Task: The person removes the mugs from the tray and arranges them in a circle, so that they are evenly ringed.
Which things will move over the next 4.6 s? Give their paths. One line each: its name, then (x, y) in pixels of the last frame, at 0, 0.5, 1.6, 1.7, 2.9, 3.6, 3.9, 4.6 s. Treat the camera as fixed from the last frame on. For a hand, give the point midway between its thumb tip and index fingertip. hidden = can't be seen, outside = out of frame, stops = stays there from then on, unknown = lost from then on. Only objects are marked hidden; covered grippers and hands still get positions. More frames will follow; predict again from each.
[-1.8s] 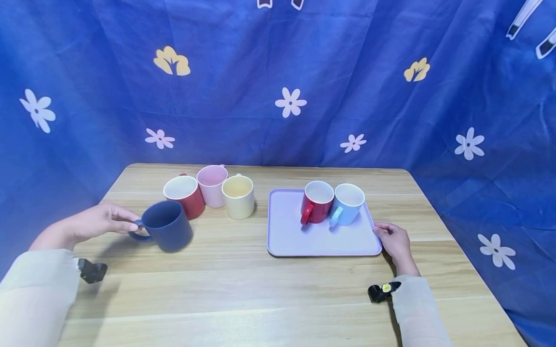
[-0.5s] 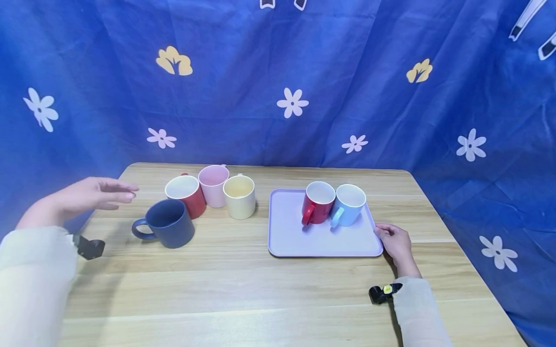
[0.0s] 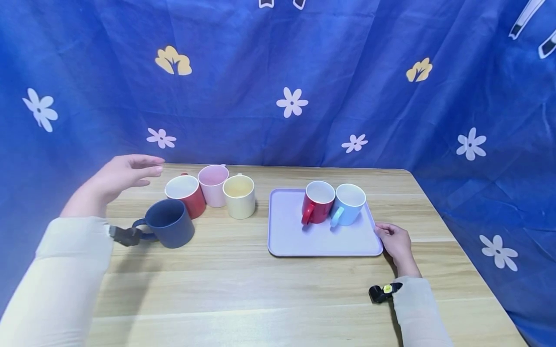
red mug with white interior: (319, 202) (319, 202) (319, 202) (319, 202) (319, 201) (313, 211) (310, 213) (281, 217)
left hand: (147, 165) (193, 158) (274, 202) (277, 204) (298, 215) (285, 217) (279, 219) (243, 224)

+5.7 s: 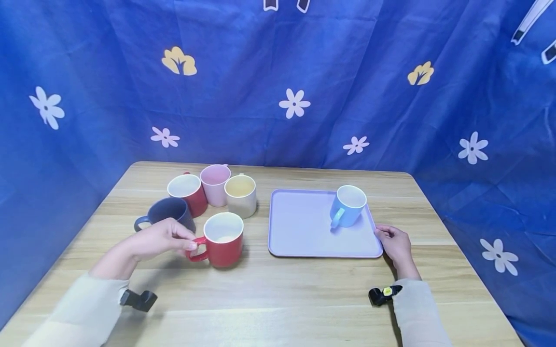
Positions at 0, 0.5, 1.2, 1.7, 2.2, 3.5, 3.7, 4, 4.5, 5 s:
red mug with white interior: (224, 240) (207, 241) (202, 233) stops
left hand: (180, 251) (163, 255) (158, 250) (158, 250) (147, 237) (193, 171) (208, 169) (231, 166) (270, 175) (296, 195)

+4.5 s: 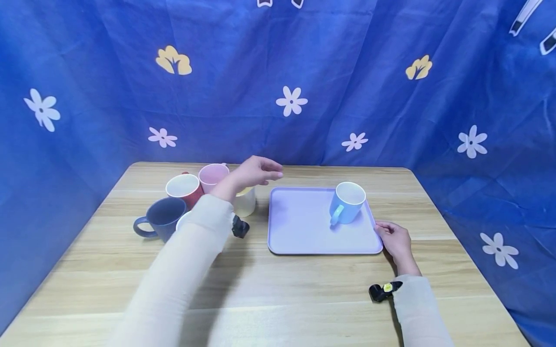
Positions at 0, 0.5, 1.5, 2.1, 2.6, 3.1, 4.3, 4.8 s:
light blue mug: (347, 202) (347, 202) (349, 202) (348, 203) (343, 211) (335, 213) (285, 215) (263, 220)
left hand: (268, 173) (294, 193) (326, 214) (325, 216) (314, 219) (304, 221) (253, 229) (234, 239)

